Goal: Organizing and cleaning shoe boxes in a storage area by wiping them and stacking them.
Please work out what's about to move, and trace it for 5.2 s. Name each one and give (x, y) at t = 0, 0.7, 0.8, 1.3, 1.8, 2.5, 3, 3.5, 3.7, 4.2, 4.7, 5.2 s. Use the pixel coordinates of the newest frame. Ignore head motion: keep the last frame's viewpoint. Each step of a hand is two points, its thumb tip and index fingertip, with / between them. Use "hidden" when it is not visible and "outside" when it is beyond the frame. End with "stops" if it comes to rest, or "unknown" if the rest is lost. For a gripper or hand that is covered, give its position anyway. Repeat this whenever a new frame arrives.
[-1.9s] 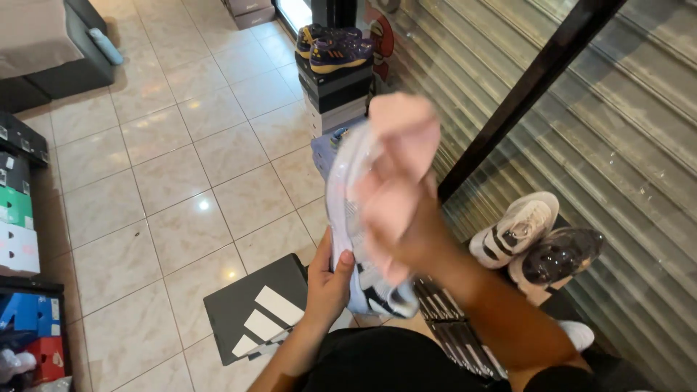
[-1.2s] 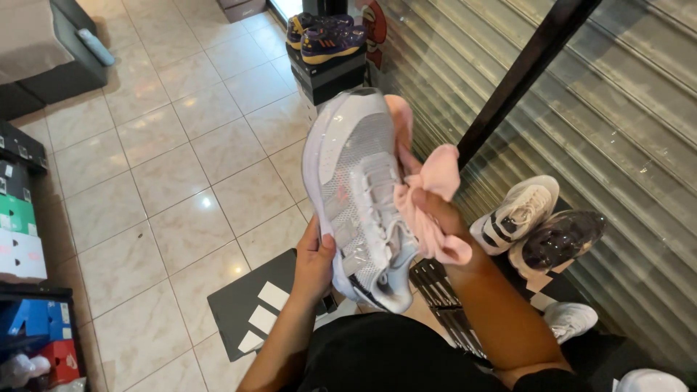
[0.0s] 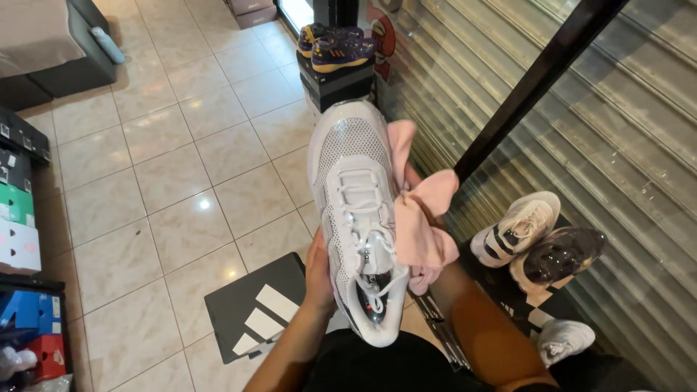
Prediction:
white sneaker: (357, 218) (377, 242) (369, 247) (322, 218) (305, 216) (333, 227) (419, 261) (539, 240) (544, 238) (557, 237) (561, 241) (561, 241)
pink cloth: (423, 223) (420, 293) (407, 261) (364, 271) (344, 265) (379, 285) (454, 298) (560, 289) (577, 291) (593, 286) (616, 265) (385, 282)
left hand: (323, 240)/(336, 214) (349, 267)/(376, 232) (348, 256)/(376, 245) (327, 244)/(355, 239) (327, 239)/(346, 235) (339, 230)/(355, 224) (401, 254)/(405, 232) (554, 274)/(553, 214) (566, 272)/(566, 217) (571, 277)/(557, 215) (516, 245)/(510, 245) (357, 287)/(362, 292)
right hand: (396, 258)/(365, 179) (396, 274)/(405, 257) (401, 261)/(408, 232) (390, 280)/(371, 256) (350, 315)/(329, 282) (410, 250)/(417, 233) (482, 258)/(488, 249) (586, 252)/(573, 245) (577, 263)/(585, 250) (601, 260)/(600, 247) (636, 286)/(647, 280) (388, 276)/(385, 267)

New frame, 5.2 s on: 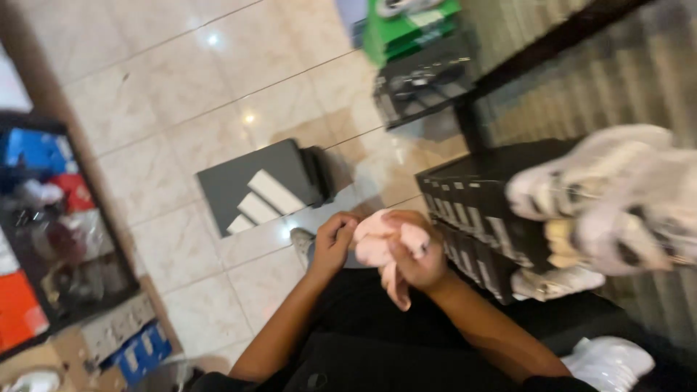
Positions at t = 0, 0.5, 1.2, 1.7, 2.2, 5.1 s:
pink cloth: (386, 245) (252, 185) (256, 154) (242, 165) (226, 195) (201, 230)
black Adidas shoe box: (255, 187) (255, 187) (261, 187) (254, 184) (255, 182) (289, 187)
left hand: (354, 221)/(360, 226) (224, 206)/(211, 200) (222, 204)/(217, 205) (221, 202)/(207, 195) (216, 200)/(210, 192) (204, 222)/(199, 217)
right hand: (391, 238)/(390, 225) (272, 190)/(275, 162) (251, 170)/(248, 148) (239, 164)/(249, 159) (224, 209)/(215, 193) (288, 205)/(291, 189)

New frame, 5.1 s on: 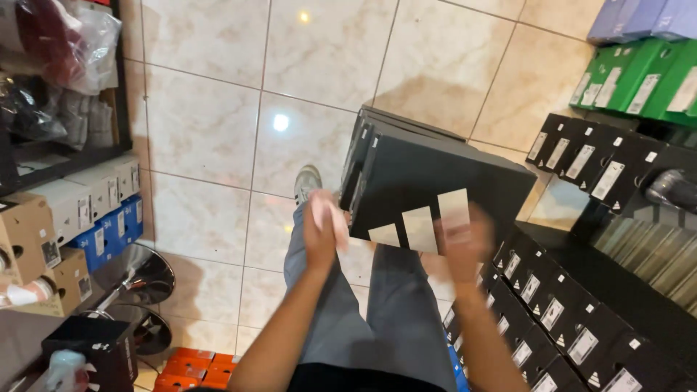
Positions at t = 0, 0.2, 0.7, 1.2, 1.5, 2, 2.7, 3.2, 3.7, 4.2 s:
pink cloth: (329, 218) (364, 195) (352, 226) (333, 234) (427, 125) (545, 102) (467, 63) (552, 123) (327, 242) (347, 217)
black Adidas shoe box: (436, 198) (442, 197) (443, 197) (462, 216) (486, 171) (452, 151) (458, 149) (456, 154) (449, 193) (430, 197)
left hand: (338, 208)/(332, 195) (363, 173)/(365, 163) (355, 212)/(357, 200) (352, 226)/(358, 207) (430, 121)/(422, 82) (548, 127)/(583, 110) (486, 96)/(489, 83) (563, 155)/(580, 146) (336, 225)/(342, 238) (381, 199)/(351, 170)
right hand: (436, 233)/(455, 219) (454, 212)/(521, 198) (453, 209)/(526, 196) (568, 241)/(565, 219) (588, 180)/(578, 149) (533, 158)/(551, 140) (537, 155)/(559, 139) (534, 161)/(555, 146) (606, 251)/(582, 210) (481, 213)/(501, 203)

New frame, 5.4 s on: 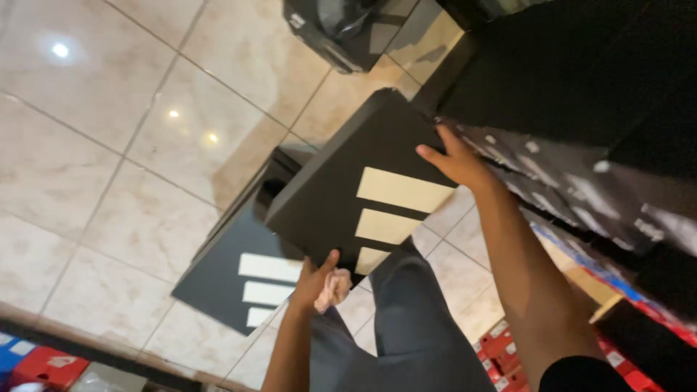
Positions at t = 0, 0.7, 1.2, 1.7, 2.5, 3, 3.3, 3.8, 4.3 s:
pink cloth: (332, 289) (327, 212) (338, 183) (356, 154) (368, 148) (306, 228) (271, 233) (253, 228) (204, 263)
black Adidas shoe box: (365, 191) (358, 137) (363, 125) (397, 90) (411, 71) stops
black Adidas shoe box: (240, 267) (240, 267) (240, 267) (240, 267) (240, 267) (240, 267) (241, 273) (257, 268) (259, 263)
left hand: (339, 253)/(334, 252) (333, 181)/(323, 188) (338, 160)/(337, 168) (356, 131)/(354, 145) (352, 124)/(355, 125) (268, 247)/(260, 237) (240, 289)/(221, 283) (226, 299)/(216, 299) (227, 297)/(219, 296)
right hand: (414, 149)/(432, 128) (393, 94)/(405, 86) (394, 80)/(407, 62) (390, 94)/(412, 65) (380, 119)/(381, 106) (297, 243)/(297, 221) (267, 266)/(246, 245) (240, 242)/(225, 228) (199, 271)/(200, 257)

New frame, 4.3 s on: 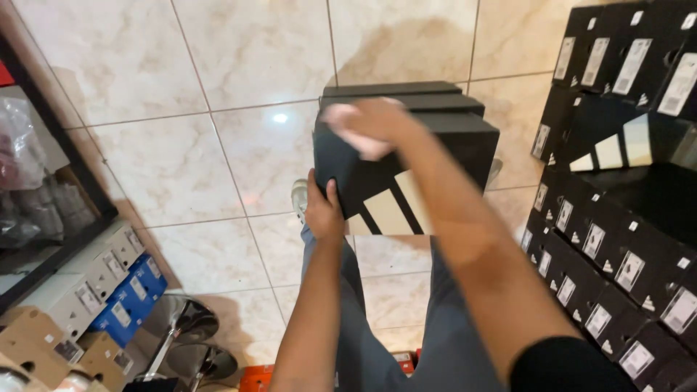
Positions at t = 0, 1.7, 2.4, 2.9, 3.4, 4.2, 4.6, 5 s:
pink cloth: (357, 128) (401, 207) (473, 217) (352, 241) (345, 237) (309, 224) (320, 191) (312, 264)
black Adidas shoe box: (403, 180) (390, 183) (395, 181) (401, 182) (393, 174) (406, 176) (406, 182) (397, 201)
left hand: (334, 180)/(315, 169) (315, 179)/(310, 166) (319, 177)/(313, 168) (325, 176)/(315, 170) (319, 176)/(310, 169) (296, 203)/(294, 201) (310, 154)/(299, 145) (301, 235)/(301, 234)
right hand: (354, 134)/(350, 117) (374, 223)/(369, 203) (480, 196)/(470, 197) (369, 220)/(344, 209) (365, 231)/(350, 225) (429, 197)/(499, 168) (421, 202)/(491, 165) (461, 207)/(493, 175)

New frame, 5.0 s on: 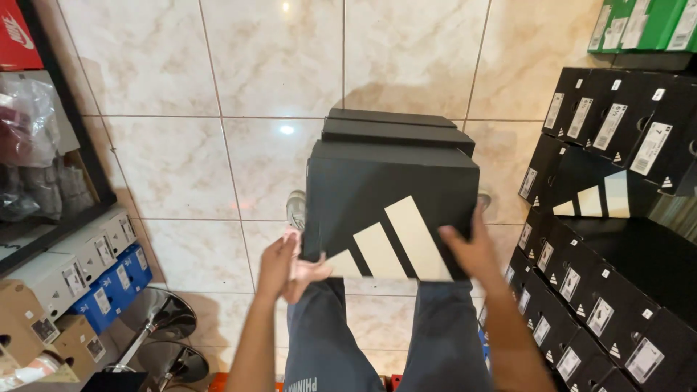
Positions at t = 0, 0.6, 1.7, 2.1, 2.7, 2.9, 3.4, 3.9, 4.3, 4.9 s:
pink cloth: (302, 267) (370, 98) (337, 87) (471, 118) (336, 199) (234, 238) (305, 236) (382, 269) (461, 244) (477, 205)
black Adidas shoe box: (390, 216) (397, 157) (403, 158) (395, 157) (399, 167) (405, 221) (390, 206) (476, 223) (549, 216) (537, 192)
left hand: (295, 237)/(296, 237) (406, 95)/(389, 64) (375, 94)/(374, 79) (485, 138)/(493, 106) (317, 194)/(328, 185) (220, 222)/(234, 235) (318, 200)/(302, 188) (399, 235)/(390, 239) (488, 214)/(463, 208) (507, 181)/(475, 180)
right hand: (448, 227)/(481, 201) (473, 144)/(495, 117) (481, 152)/(508, 127) (481, 149)/(508, 125) (532, 179)/(532, 160) (538, 206)/(500, 198) (448, 197)/(461, 190) (557, 218)/(555, 208) (629, 198)/(621, 203) (603, 187)/(600, 189)

